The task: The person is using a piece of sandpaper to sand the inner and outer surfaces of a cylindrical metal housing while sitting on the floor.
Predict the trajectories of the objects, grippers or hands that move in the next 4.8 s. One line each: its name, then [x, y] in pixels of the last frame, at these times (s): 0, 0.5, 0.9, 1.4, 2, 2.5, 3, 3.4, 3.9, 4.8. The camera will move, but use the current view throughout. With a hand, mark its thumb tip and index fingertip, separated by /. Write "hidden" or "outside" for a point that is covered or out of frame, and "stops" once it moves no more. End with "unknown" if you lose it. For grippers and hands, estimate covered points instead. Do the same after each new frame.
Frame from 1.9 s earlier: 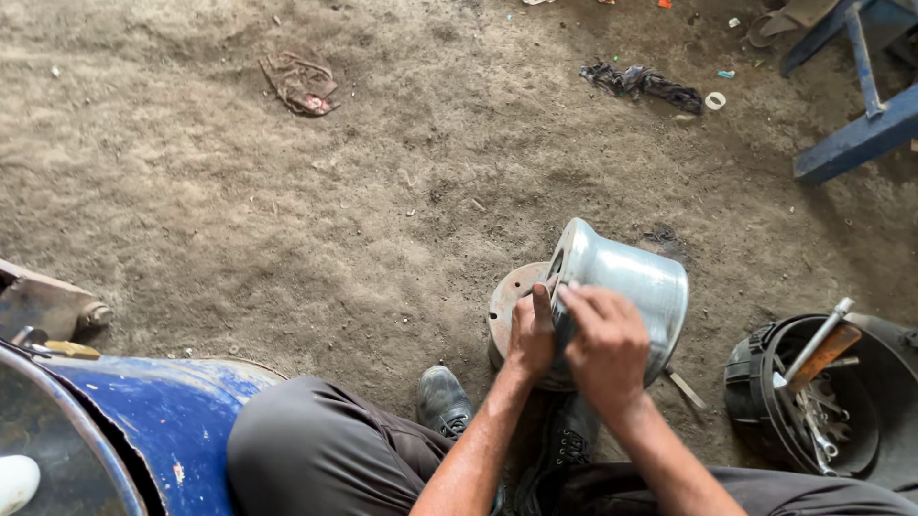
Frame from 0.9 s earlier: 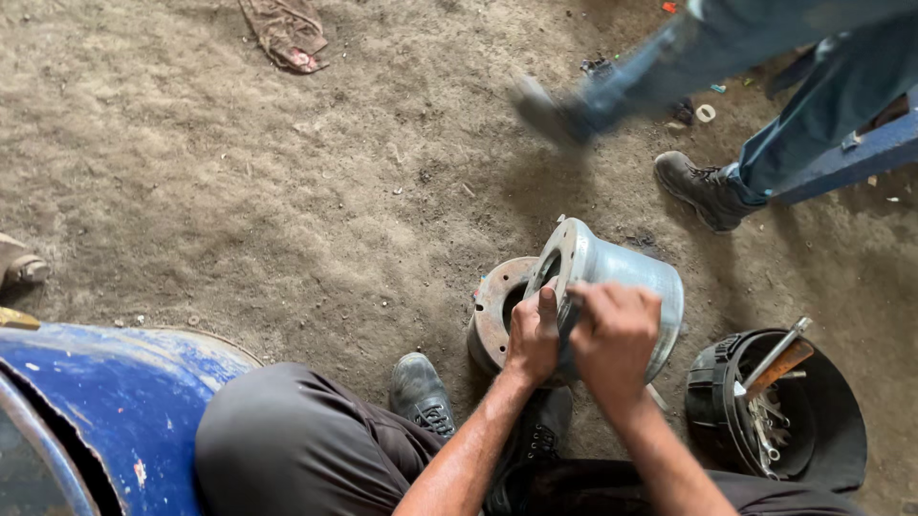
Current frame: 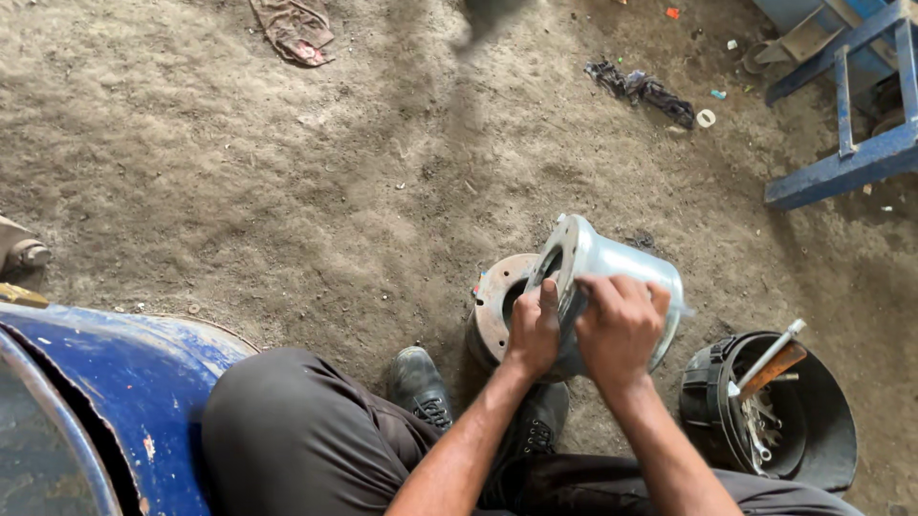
cylindrical flanged metal housing: [607, 295] [607, 298] [610, 297] [610, 302] [605, 302] [603, 305] [603, 307] [609, 315] [606, 319] [602, 311]
dark gray strip of sandpaper: [595, 288] [623, 283] [629, 275] [602, 257] [640, 274] [591, 272] [587, 276] [584, 288] [584, 277] [599, 279]
left hand: [549, 282]/[562, 311] [548, 281]/[570, 289] [546, 285]/[568, 281] [552, 281]/[556, 317] [549, 288]/[569, 285] [546, 290]/[568, 302] [546, 292]/[569, 289] [548, 299]/[567, 303] [541, 291]/[550, 320] [556, 290]/[565, 311]
right hand: [594, 287]/[580, 281] [588, 290]/[579, 270] [588, 280]/[582, 261] [599, 258]/[591, 253] [594, 265]/[595, 262] [589, 273]/[589, 277] [591, 283]/[589, 281] [586, 296]/[578, 281] [588, 282]/[578, 273] [593, 282]/[589, 267]

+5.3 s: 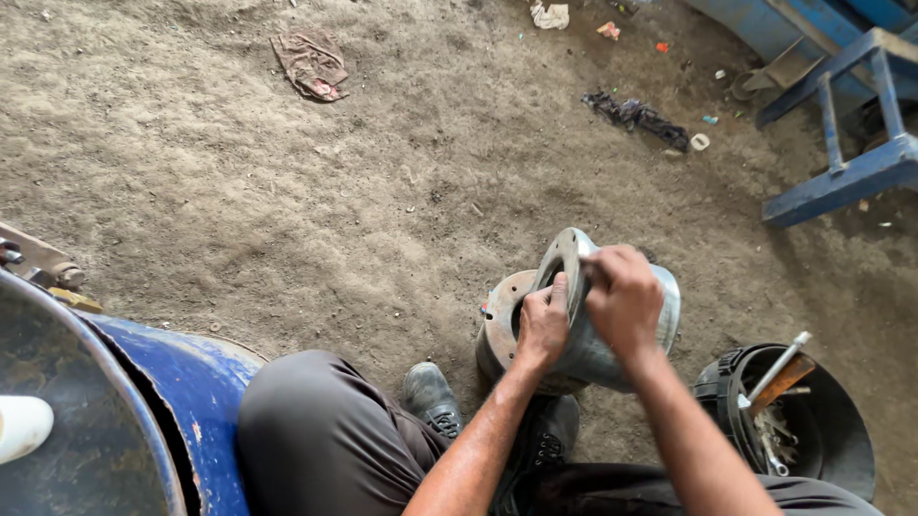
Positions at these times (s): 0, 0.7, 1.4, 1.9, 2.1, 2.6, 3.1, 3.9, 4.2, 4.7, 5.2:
cylindrical flanged metal housing: [604, 310] [596, 300] [601, 319] [605, 328] [610, 331] [609, 341] [611, 354] [631, 362] [619, 347] [592, 346] [582, 356]
dark gray strip of sandpaper: [592, 268] [588, 267] [579, 300] [574, 308] [572, 312] [608, 318] [585, 366] [557, 292] [553, 316] [652, 371] [657, 398]
left hand: [561, 274]/[571, 299] [558, 283]/[577, 299] [558, 292]/[567, 317] [557, 296]/[567, 322] [557, 297]/[566, 323] [552, 299]/[563, 319] [542, 300]/[555, 309] [557, 304]/[553, 295] [543, 306]/[557, 298] [641, 382]/[631, 352] [653, 414]/[646, 382]
right hand: [595, 267]/[585, 258] [592, 271]/[584, 260] [583, 309]/[572, 285] [584, 316]/[570, 297] [579, 322]/[566, 302] [576, 308]/[567, 289] [583, 367]/[578, 347] [660, 301]/[701, 279] [672, 313]/[663, 312] [654, 351]/[632, 337] [616, 388]/[599, 371]

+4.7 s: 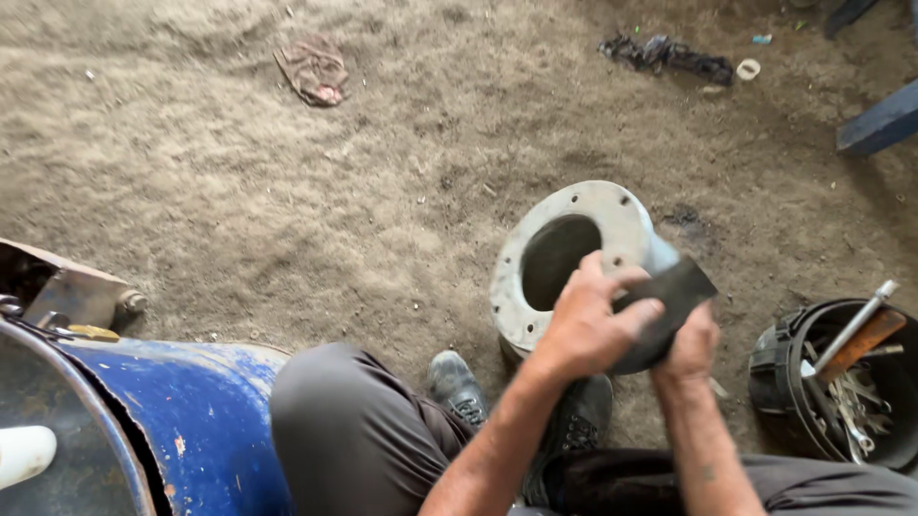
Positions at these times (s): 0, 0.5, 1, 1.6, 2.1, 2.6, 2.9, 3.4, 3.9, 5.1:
cylindrical flanged metal housing: [585, 275] [590, 292] [608, 284] [617, 278] [617, 278] [617, 278] [617, 278] [617, 278] [579, 276] [579, 278]
dark gray strip of sandpaper: [666, 298] [681, 328] [677, 341] [647, 281] [637, 316] [650, 297] [642, 307] [646, 276] [632, 321] [631, 284]
left hand: [652, 310]/[643, 283] [677, 345]/[670, 314] [669, 354]/[666, 334] [647, 298]/[634, 289] [625, 349]/[639, 333] [629, 293]/[637, 291] [624, 336]/[637, 324] [620, 319]/[612, 269] [609, 345]/[583, 321] [610, 364]/[589, 333]
right hand: [688, 285]/[665, 275] [660, 333]/[643, 317] [642, 335]/[615, 326] [671, 313]/[653, 306] [658, 365]/[656, 323] [677, 306]/[660, 283] [666, 341]/[658, 309] [666, 302]/[648, 272] [632, 338]/[633, 317] [636, 291]/[634, 285]

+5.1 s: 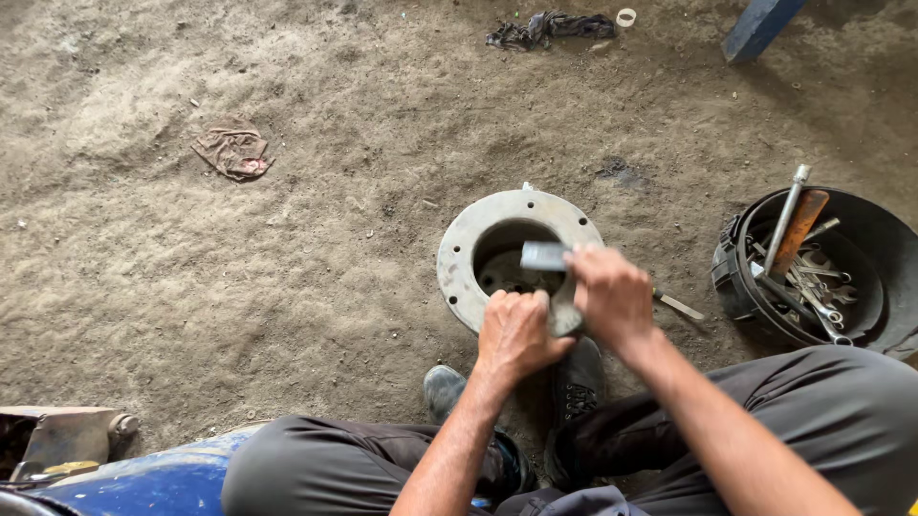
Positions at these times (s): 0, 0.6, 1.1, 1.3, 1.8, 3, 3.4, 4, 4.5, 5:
dark gray strip of sandpaper: [565, 259] [567, 280] [563, 288] [561, 255] [557, 227] [571, 229] [577, 254] [540, 203] [558, 222] [552, 233]
left hand: [570, 341]/[541, 319] [571, 337]/[538, 323] [572, 330]/[537, 319] [561, 317]/[538, 309] [543, 243]/[551, 212] [561, 242]/[567, 228] [572, 274]/[570, 265] [538, 214]/[543, 211] [560, 237]/[564, 232] [552, 237]/[552, 236]
right hand: [571, 265]/[569, 259] [583, 292]/[571, 277] [578, 299]/[570, 287] [571, 259]/[567, 255] [559, 235]/[556, 234] [591, 242]/[578, 222] [579, 277]/[632, 228] [580, 286]/[613, 234] [579, 285]/[617, 234] [569, 292]/[592, 231]

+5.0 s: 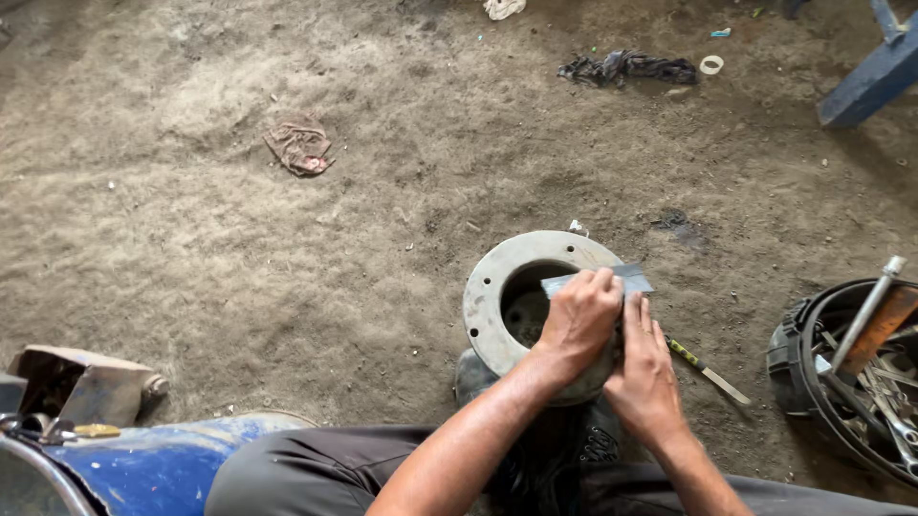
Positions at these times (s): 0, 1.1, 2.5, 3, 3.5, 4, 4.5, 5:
dark gray strip of sandpaper: [598, 284] [534, 248] [549, 372] [565, 365] [564, 373] [566, 373] [599, 327] [609, 306]
left hand: [598, 289]/[598, 287] [535, 246]/[534, 245] [562, 397]/[565, 375] [581, 385]/[586, 367] [572, 401]/[579, 380] [576, 399]/[582, 384] [609, 356]/[620, 342] [608, 326]/[616, 316]
right hand: [606, 352]/[643, 291] [622, 342]/[624, 293] [624, 329]/[609, 290] [641, 322]/[614, 297] [591, 421]/[590, 374] [608, 409]/[596, 369] [636, 350]/[630, 336] [633, 328]/[630, 305]

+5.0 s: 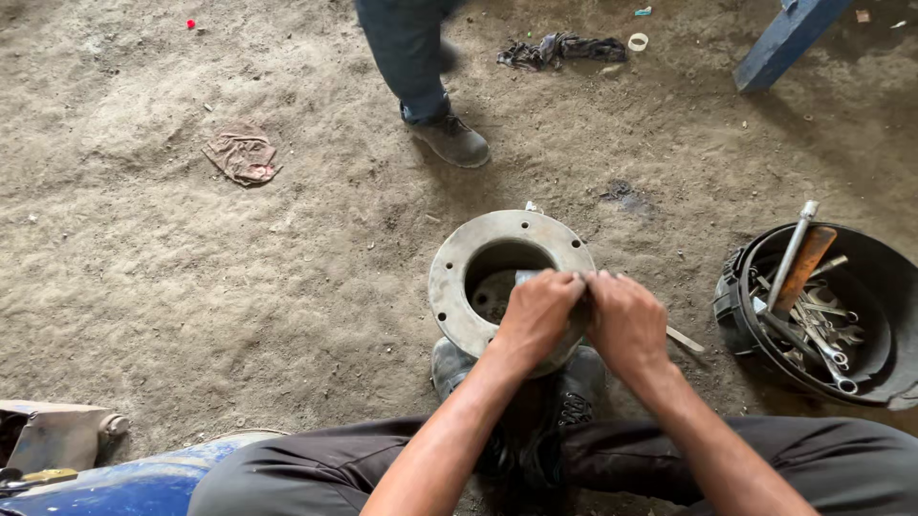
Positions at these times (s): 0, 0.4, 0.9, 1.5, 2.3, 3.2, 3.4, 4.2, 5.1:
dark gray strip of sandpaper: [568, 282] [555, 313] [555, 322] [532, 350] [535, 311] [499, 335] [474, 300] [459, 299] [454, 272]
left hand: [569, 302]/[575, 291] [555, 339]/[567, 320] [544, 350]/[553, 333] [523, 372]/[531, 359] [532, 337]/[533, 333] [490, 364]/[495, 358] [464, 319]/[468, 317] [455, 308]/[459, 310] [460, 286]/[462, 284]
right hand: [593, 300]/[588, 279] [588, 332]/[577, 308] [576, 350]/[569, 329] [554, 373]/[546, 351] [551, 337]/[548, 316] [526, 363]/[510, 336] [496, 322]/[483, 305] [481, 321]/[471, 303] [480, 288]/[467, 273]

